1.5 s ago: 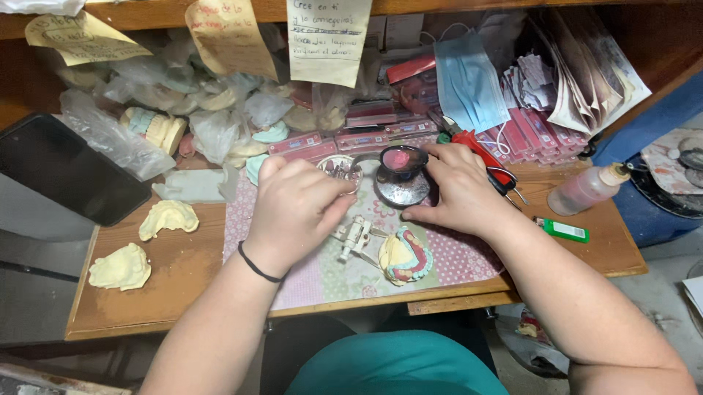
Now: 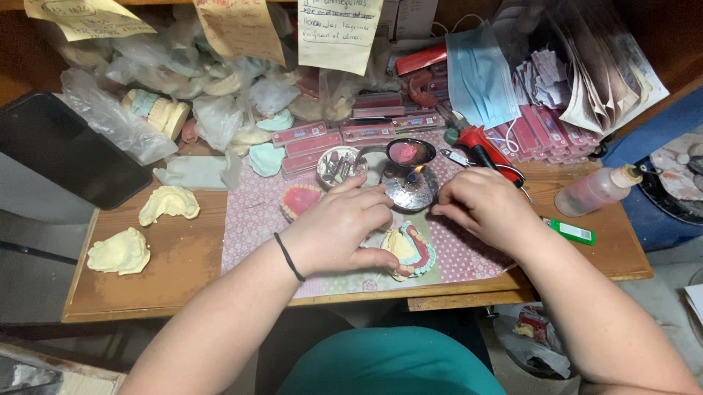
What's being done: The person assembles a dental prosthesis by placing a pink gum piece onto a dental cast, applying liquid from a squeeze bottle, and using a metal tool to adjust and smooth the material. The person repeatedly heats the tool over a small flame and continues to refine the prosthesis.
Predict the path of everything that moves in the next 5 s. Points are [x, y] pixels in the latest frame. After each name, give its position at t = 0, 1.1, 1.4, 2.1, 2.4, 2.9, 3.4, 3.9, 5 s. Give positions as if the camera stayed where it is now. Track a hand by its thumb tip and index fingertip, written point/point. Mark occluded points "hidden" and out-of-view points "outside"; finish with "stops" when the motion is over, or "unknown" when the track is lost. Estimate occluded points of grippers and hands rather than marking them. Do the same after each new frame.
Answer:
round metal alcohol burner: [411, 189] [411, 189] [411, 189] [411, 189] [411, 189] [411, 189] [411, 189] [409, 188] [425, 205]
left hand: [401, 268]/[381, 230] [397, 262]/[372, 232] [397, 265]/[372, 233] [395, 266]/[369, 234] [394, 267]/[371, 232] [386, 247]/[356, 231] [383, 232]/[350, 224] [371, 286]/[377, 226] [369, 232]/[356, 220]
right hand: [433, 207]/[444, 203] [426, 212]/[425, 189] [426, 212]/[432, 203] [423, 212]/[430, 206] [450, 188]/[465, 175] [420, 126]/[434, 128] [456, 128]/[460, 113] [414, 220]/[423, 169] [484, 204]/[497, 217]

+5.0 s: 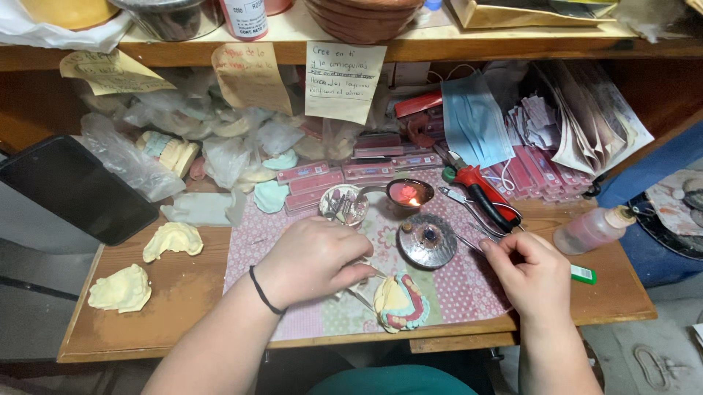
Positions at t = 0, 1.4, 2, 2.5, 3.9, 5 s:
dental casts with pink wax denture on hinged articulator: [387, 298] [387, 298] [347, 303] [353, 300] [344, 317] [367, 298]
slim metal wax spatula: [483, 251] [542, 247] [427, 313] [421, 312] [405, 287] [486, 251]
left hand: [372, 270]/[359, 258] [309, 235]/[299, 236] [304, 310]/[296, 288] [298, 234]/[285, 248] [353, 316]/[355, 271] [375, 319]/[375, 242]
right hand: [484, 242]/[497, 254] [544, 267]/[528, 244] [406, 349]/[426, 318] [401, 340]/[417, 315] [353, 338]/[402, 289] [495, 233]/[474, 227]

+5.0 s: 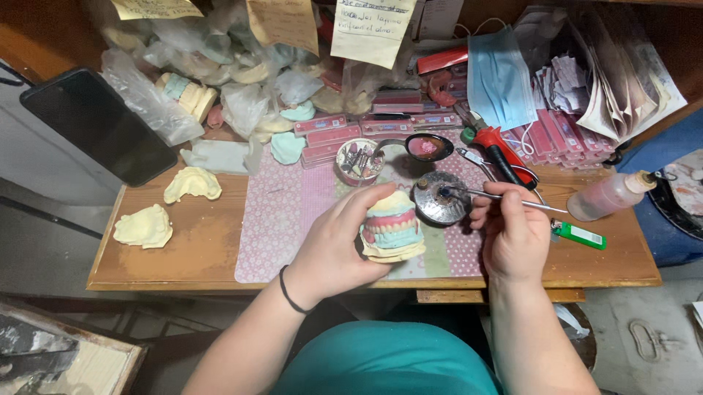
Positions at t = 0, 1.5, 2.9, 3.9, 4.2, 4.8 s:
dental casts with pink wax denture on hinged articulator: [391, 227] [383, 227] [376, 239] [377, 235] stops
slim metal wax spatula: [505, 200] [490, 200] [467, 225] [491, 164] [490, 184] [474, 233]
left hand: [388, 265]/[393, 189] [377, 263]/[384, 195] [384, 278]/[387, 205] [388, 276]/[379, 198] stops
right hand: [512, 191]/[490, 185] [500, 195]/[480, 189] [479, 222]/[462, 219] [501, 157]/[485, 156] [512, 178]/[489, 174] [481, 235]/[468, 230]

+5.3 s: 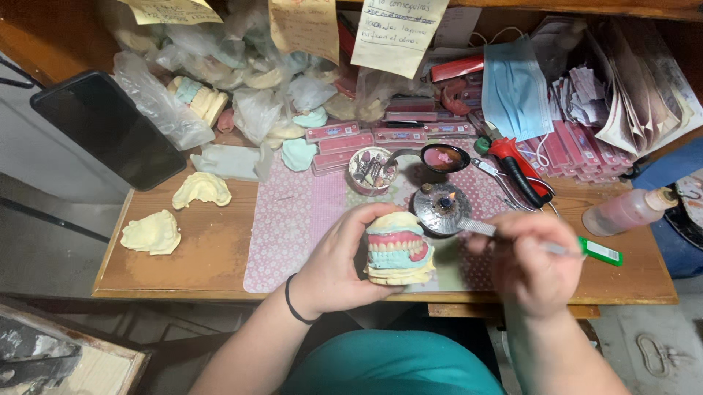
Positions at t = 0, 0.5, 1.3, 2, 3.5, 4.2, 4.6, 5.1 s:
slim metal wax spatula: [509, 238] [510, 180] [482, 261] [494, 262] [519, 187] [503, 256] stops
right hand: [522, 235]/[505, 233] [520, 169]/[500, 170] [487, 269]/[471, 256] [499, 267]/[481, 254] [526, 183]/[509, 173] [507, 262]/[494, 250] [510, 264]/[497, 255] [516, 261]/[503, 249]

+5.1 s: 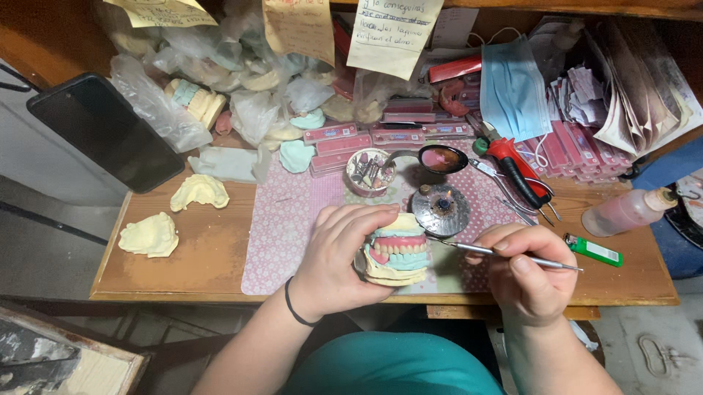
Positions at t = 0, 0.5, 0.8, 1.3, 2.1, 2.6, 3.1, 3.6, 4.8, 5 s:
dental casts with pink wax denture on hinged articulator: [395, 250] [399, 244] [400, 239] [402, 249] [401, 244] [401, 243] [401, 250] [401, 251] [391, 229] [392, 228]
slim metal wax spatula: [506, 255] [510, 178] [509, 180] [483, 239] [526, 199] [519, 190] [475, 242] [484, 257] [517, 190] [496, 236]
left hand: [399, 283]/[395, 216] [394, 276]/[397, 209] [387, 269]/[404, 207] [392, 286]/[406, 205] [390, 284]/[410, 203] [384, 278]/[404, 210] [383, 285]/[405, 217] [385, 287]/[406, 218] [400, 264]/[386, 213] [401, 263]/[390, 212]
right hand: [515, 262]/[502, 251] [521, 173]/[504, 169] [522, 174]/[504, 170] [494, 237]/[478, 233] [528, 194]/[511, 186] [532, 184]/[509, 177] [479, 243]/[465, 235] [470, 261]/[463, 251] [527, 185]/[507, 176] [510, 235]/[488, 231]

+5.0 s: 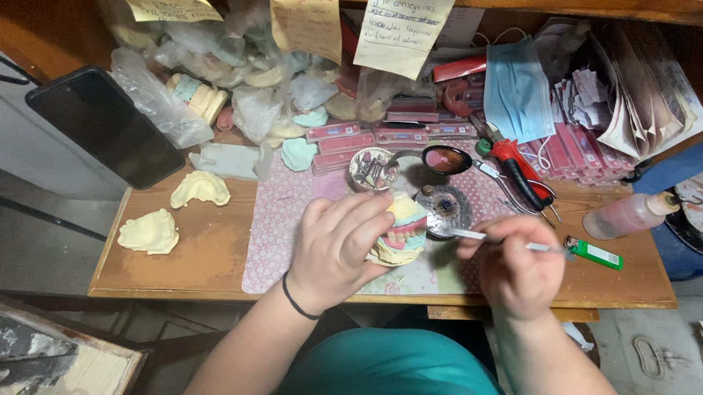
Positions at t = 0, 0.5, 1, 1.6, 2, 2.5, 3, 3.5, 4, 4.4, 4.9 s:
slim metal wax spatula: [500, 240] [459, 276] [517, 229] [519, 210] [475, 247] [478, 260] [541, 214] [517, 188] [456, 285] [455, 291] [446, 280]
left hand: [404, 266]/[395, 214] [396, 275]/[388, 214] [402, 268]/[385, 214] [400, 261]/[389, 218] [396, 264]/[389, 223] [405, 272]/[384, 225] [404, 262]/[379, 218] stops
right hand: [514, 239]/[492, 235] [464, 284]/[451, 272] [517, 219]/[516, 222] [527, 207]/[510, 201] [480, 245]/[468, 240] [472, 261]/[473, 256] [524, 208]/[514, 203] [526, 180]/[511, 178] [451, 300]/[446, 280] [452, 307]/[445, 286] [450, 296]/[440, 278]

